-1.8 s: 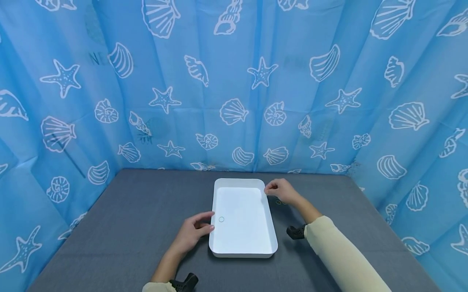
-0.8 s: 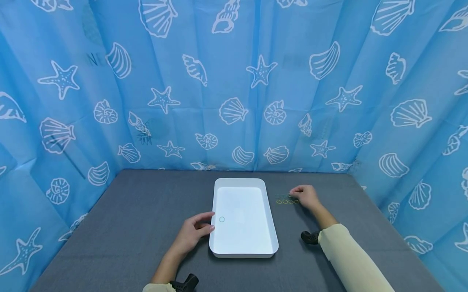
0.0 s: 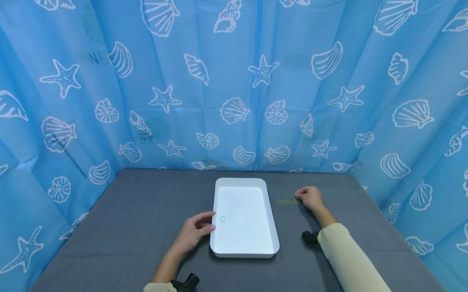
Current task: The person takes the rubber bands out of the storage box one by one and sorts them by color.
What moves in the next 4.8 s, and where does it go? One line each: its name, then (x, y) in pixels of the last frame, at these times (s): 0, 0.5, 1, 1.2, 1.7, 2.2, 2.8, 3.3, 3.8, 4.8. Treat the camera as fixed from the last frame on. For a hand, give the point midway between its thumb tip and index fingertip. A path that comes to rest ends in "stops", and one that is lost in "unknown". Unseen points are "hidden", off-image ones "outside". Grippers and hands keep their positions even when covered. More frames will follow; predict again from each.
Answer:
right hand: (301, 195) (301, 193) (290, 185) (283, 182) (262, 181) (243, 191) (231, 208) (226, 217) (228, 218) (236, 211)

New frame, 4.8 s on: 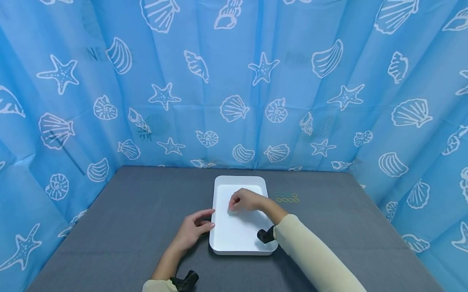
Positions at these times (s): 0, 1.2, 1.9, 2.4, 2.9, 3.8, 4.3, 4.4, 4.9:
green rubber band: (229, 212) (257, 196) (273, 197) (286, 201) (298, 205) (302, 196) stops
right hand: (235, 209) (260, 194) (278, 195) (291, 200) (303, 202) (306, 194) stops

